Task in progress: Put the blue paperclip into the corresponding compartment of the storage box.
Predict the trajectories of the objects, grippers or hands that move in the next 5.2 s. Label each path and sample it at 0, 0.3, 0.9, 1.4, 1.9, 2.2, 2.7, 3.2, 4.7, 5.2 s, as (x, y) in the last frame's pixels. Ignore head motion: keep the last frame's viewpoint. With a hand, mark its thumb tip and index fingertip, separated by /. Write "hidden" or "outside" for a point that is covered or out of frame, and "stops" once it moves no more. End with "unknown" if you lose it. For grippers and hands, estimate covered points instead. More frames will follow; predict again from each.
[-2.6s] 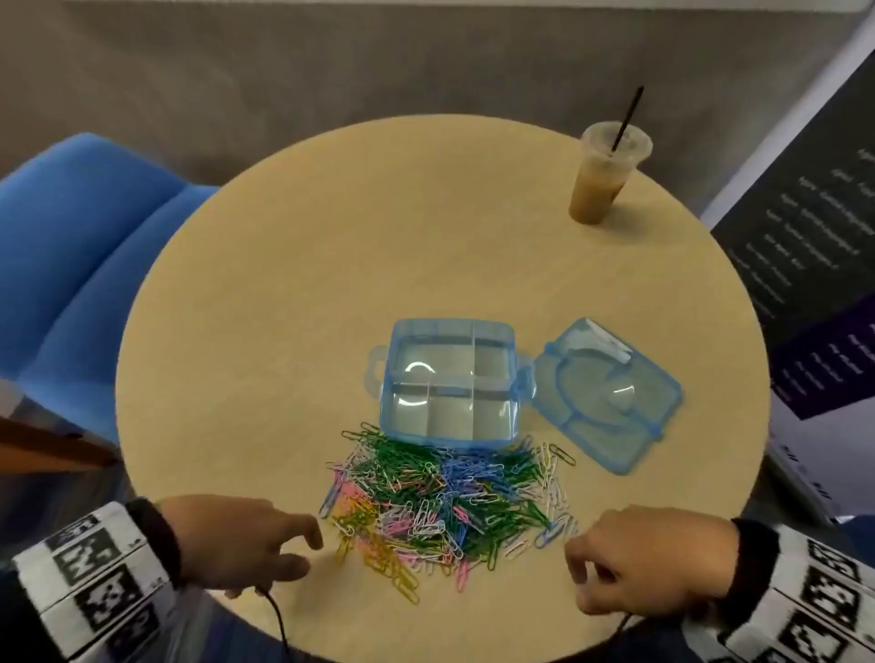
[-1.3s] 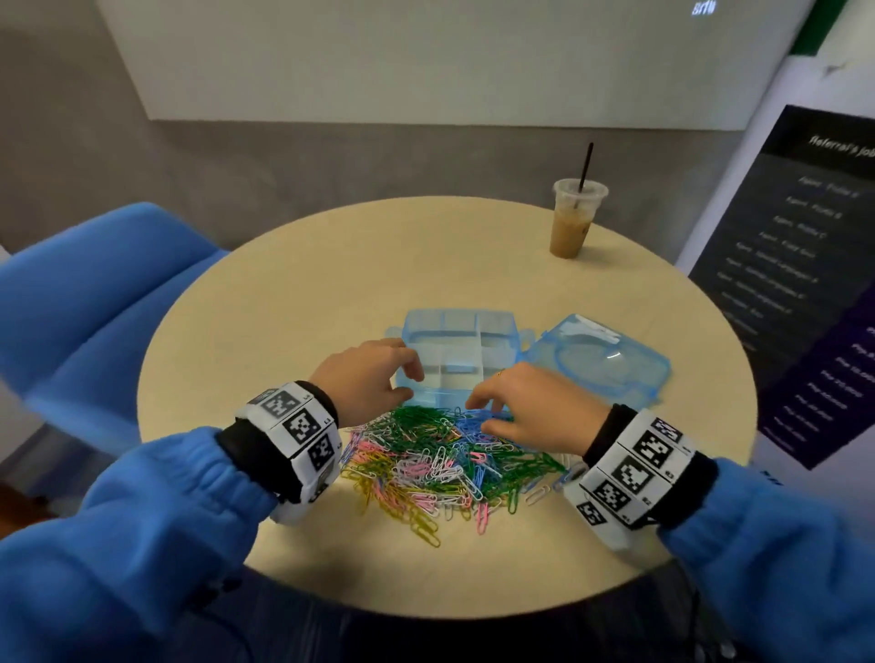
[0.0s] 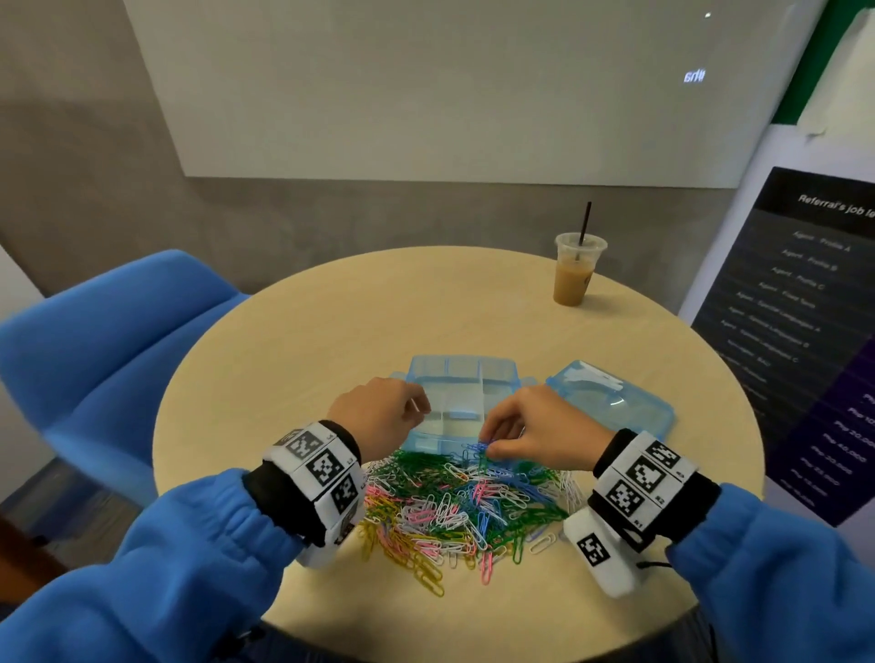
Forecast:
bunch of blue paperclips: (474, 452) (479, 420) (465, 411) (462, 397) (481, 367) (501, 398) (497, 409) (494, 422) stops
green paperclip: hidden (478, 430) (472, 436) (454, 440) (430, 438) (414, 426) (440, 425) (454, 424) hidden (451, 427)
blue paperclip: hidden hidden hidden (475, 439) (453, 437) (437, 421) (460, 420) (501, 397) hidden hidden
silver paperclip: hidden hidden hidden (449, 426) (427, 425) (412, 414) (434, 411) (442, 410) (425, 388) (435, 385)
left hand: (418, 403)/(428, 408) (444, 365)/(463, 396) (452, 394)/(499, 409) (440, 400)/(486, 416) (422, 400)/(462, 407) (406, 388)/(445, 393) (422, 384)/(467, 400) (435, 387)/(478, 400) (418, 368)/(457, 383) (406, 382)/(436, 387)
right hand: (484, 453)/(481, 445) (484, 419)/(480, 410) (473, 410)/(471, 403) (469, 398)/(468, 392) (486, 369)/(486, 364) (508, 395)/(506, 392) (452, 426)/(452, 418) (509, 393)/(509, 401) (426, 390)/(432, 391) (450, 348)/(454, 351)

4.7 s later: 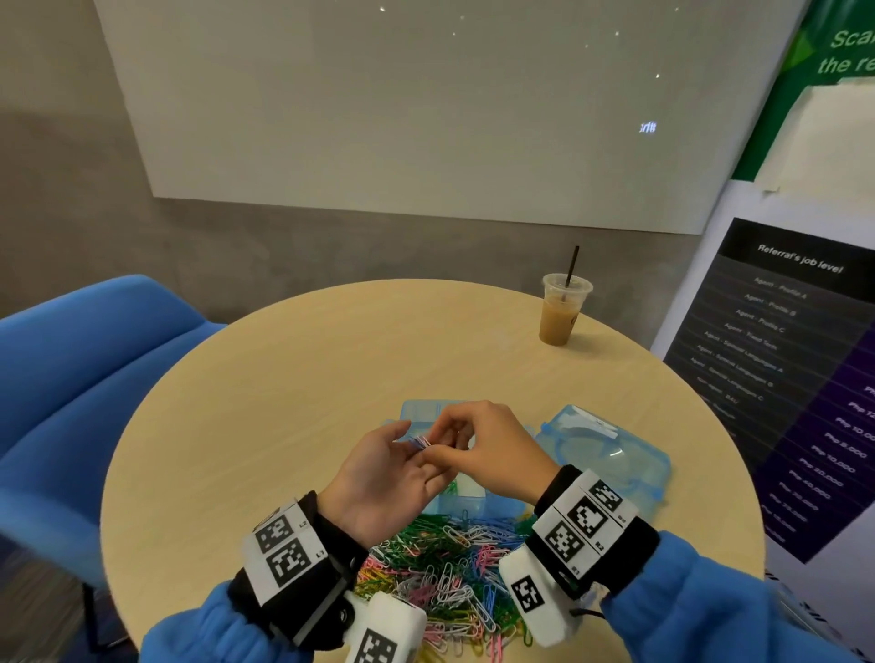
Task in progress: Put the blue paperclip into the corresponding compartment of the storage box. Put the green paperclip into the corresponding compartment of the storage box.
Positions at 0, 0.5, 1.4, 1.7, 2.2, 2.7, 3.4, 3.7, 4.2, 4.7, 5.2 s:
silver paperclip: (422, 443) (434, 439) (453, 433) stops
bunch of green paperclips: hidden hidden hidden hidden (408, 521) (424, 486) (497, 420) (461, 445) (455, 486) stops
left hand: (417, 422)/(458, 439) (402, 436)/(432, 440) (416, 429)/(433, 419) (375, 426)/(392, 414) (367, 434)/(381, 421) (371, 455)/(392, 442) (434, 495)/(435, 498) (440, 509)/(438, 506) (409, 435)/(414, 433) (408, 473)/(398, 460) (456, 449)/(440, 444)
right hand: (424, 446)/(430, 446) (448, 398)/(451, 400) (504, 506)/(509, 499) (467, 535)/(458, 514) (414, 524)/(429, 512) (426, 492)/(432, 492) (499, 424)/(504, 432) (470, 451)/(469, 446) (474, 451)/(467, 445) (506, 476)/(505, 480) (541, 550)/(520, 514)

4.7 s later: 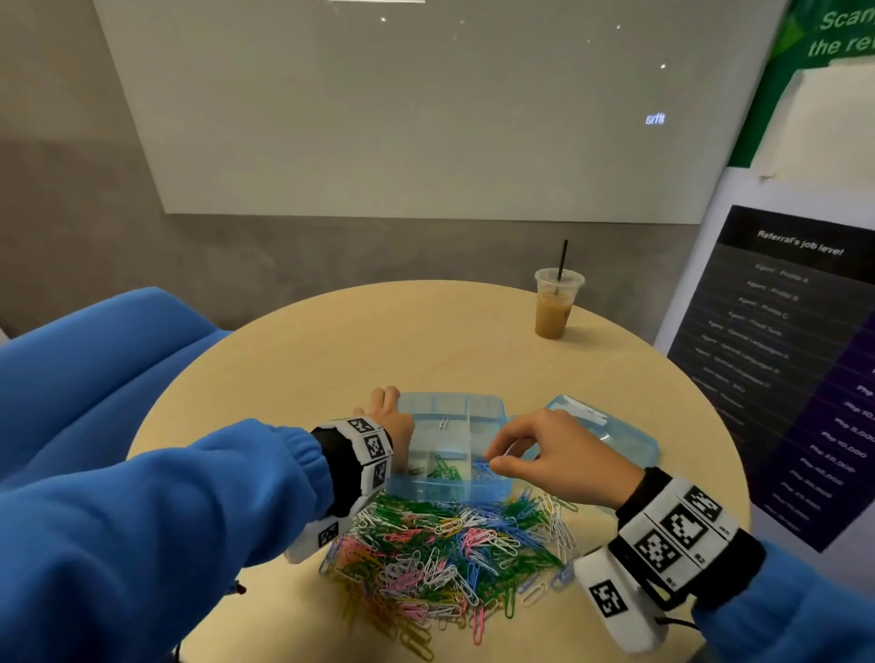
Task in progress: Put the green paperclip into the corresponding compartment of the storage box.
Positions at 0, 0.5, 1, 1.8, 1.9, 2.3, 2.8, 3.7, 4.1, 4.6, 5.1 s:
green paperclip: hidden hidden hidden (468, 468) (462, 466) (446, 457) hidden hidden hidden hidden hidden
bunch of blue paperclips: hidden hidden hidden (471, 486) (463, 488) (447, 485) (438, 484) (434, 488) (428, 482) stops
left hand: (402, 463)/(393, 451) (444, 437)/(431, 434) (452, 476)/(457, 476) (454, 440)/(500, 463) (453, 452)/(491, 465) (435, 459)/(475, 474) (419, 458)/(460, 471) (420, 458)/(462, 476) (404, 444)/(454, 469) stops
right hand: (487, 459)/(487, 463) (526, 530)/(508, 498) (516, 519)/(518, 508) (472, 473)/(475, 470) (463, 469)/(467, 470) (457, 459)/(457, 469) (453, 432)/(450, 436) (435, 451)/(440, 456) (428, 435)/(429, 440) (441, 468)/(441, 470) (434, 451)/(437, 454)

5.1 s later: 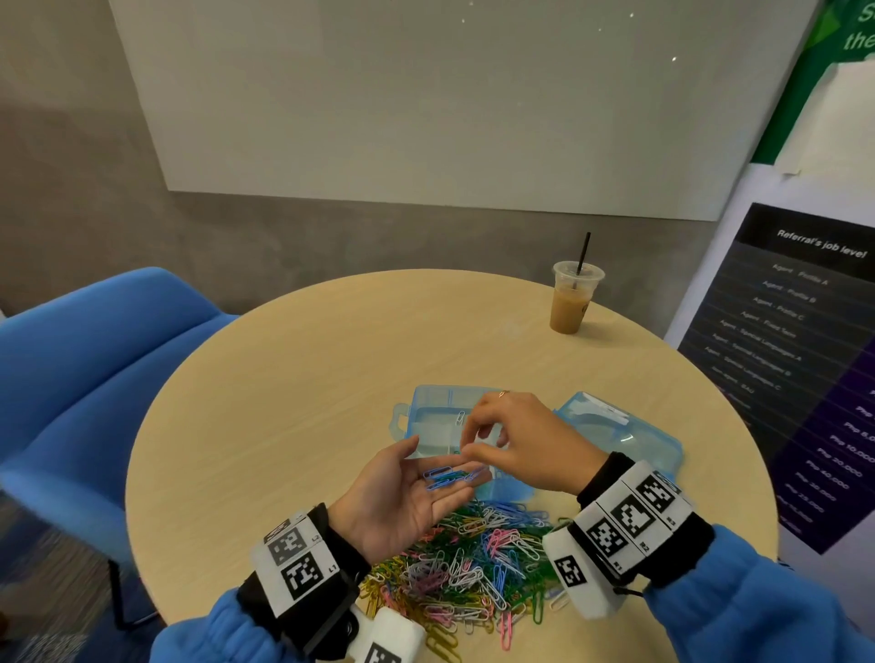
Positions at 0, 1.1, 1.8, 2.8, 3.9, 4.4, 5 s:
bunch of blue paperclips: (450, 477) (447, 474) (524, 459) stops
green paperclip: (465, 469) (463, 447) hidden hidden hidden hidden hidden
bunch of green paperclips: hidden hidden hidden hidden hidden (455, 482) (473, 459)
left hand: (424, 434)/(474, 464) (424, 436)/(471, 459) (456, 372)/(487, 425) (434, 490)/(443, 482) (452, 501)/(447, 492) (453, 474)/(447, 479) (469, 451)/(464, 450)
right hand: (460, 448)/(462, 451) (473, 434)/(465, 440) (531, 423)/(526, 429) (499, 510)/(489, 481) (519, 474)/(507, 466) (518, 476)/(507, 472) (515, 486)/(503, 483)

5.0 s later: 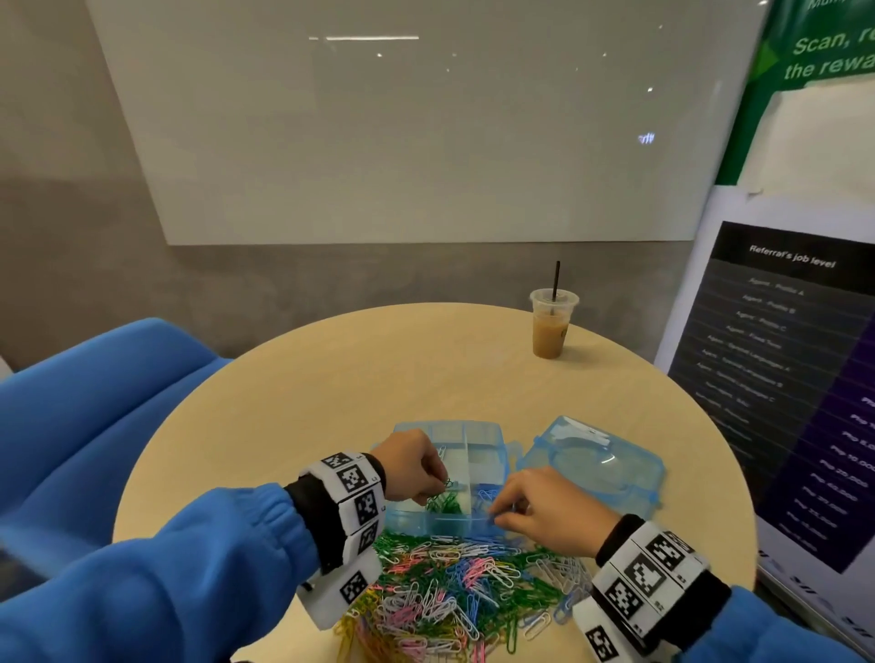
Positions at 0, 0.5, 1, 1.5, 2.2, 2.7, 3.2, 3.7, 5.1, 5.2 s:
bunch of green paperclips: hidden hidden (383, 527) (395, 534) (396, 520) (445, 459) (458, 488) hidden hidden hidden
left hand: (445, 480)/(441, 480) (419, 465)/(425, 446) (387, 544)/(390, 504) (392, 535)/(388, 521) (391, 508)/(396, 513) (442, 452)/(443, 456) (380, 478)/(362, 488) (440, 531)/(401, 533) (403, 432)/(389, 445) (377, 455)/(351, 479)
right hand: (489, 513)/(479, 510) (489, 509)/(487, 508) (492, 495)/(492, 500) (490, 500)/(494, 510) (492, 503)/(492, 511) (492, 504)/(491, 511) (494, 504)/(495, 514) (499, 491)/(500, 501) stops

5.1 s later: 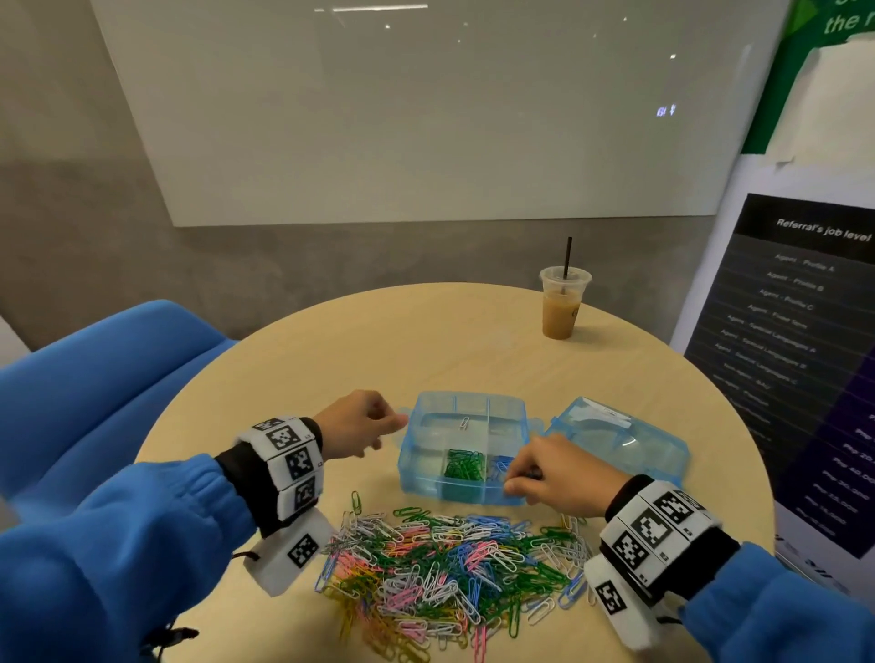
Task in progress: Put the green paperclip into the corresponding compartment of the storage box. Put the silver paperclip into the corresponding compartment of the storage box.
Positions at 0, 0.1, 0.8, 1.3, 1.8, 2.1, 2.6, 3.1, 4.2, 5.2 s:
bunch of mixed paperclips: hidden hidden hidden hidden hidden hidden hidden (463, 532) (462, 496) (423, 497)
left hand: (405, 415)/(391, 427) (379, 437)/(353, 461) (424, 512)/(405, 509) (406, 499)/(397, 507) (456, 422)/(445, 421) (435, 483)/(432, 477) (442, 508)/(447, 500) (440, 511)/(446, 480) (421, 434)/(445, 472) (424, 467)/(469, 470)
right hand: (504, 482)/(503, 488) (502, 480)/(502, 486) (502, 477)/(503, 485) (502, 478)/(503, 486) (502, 478)/(502, 487) (505, 477)/(499, 479) (482, 531)/(479, 501) (470, 548)/(456, 519) (470, 498)/(461, 489) (426, 493)/(429, 480)

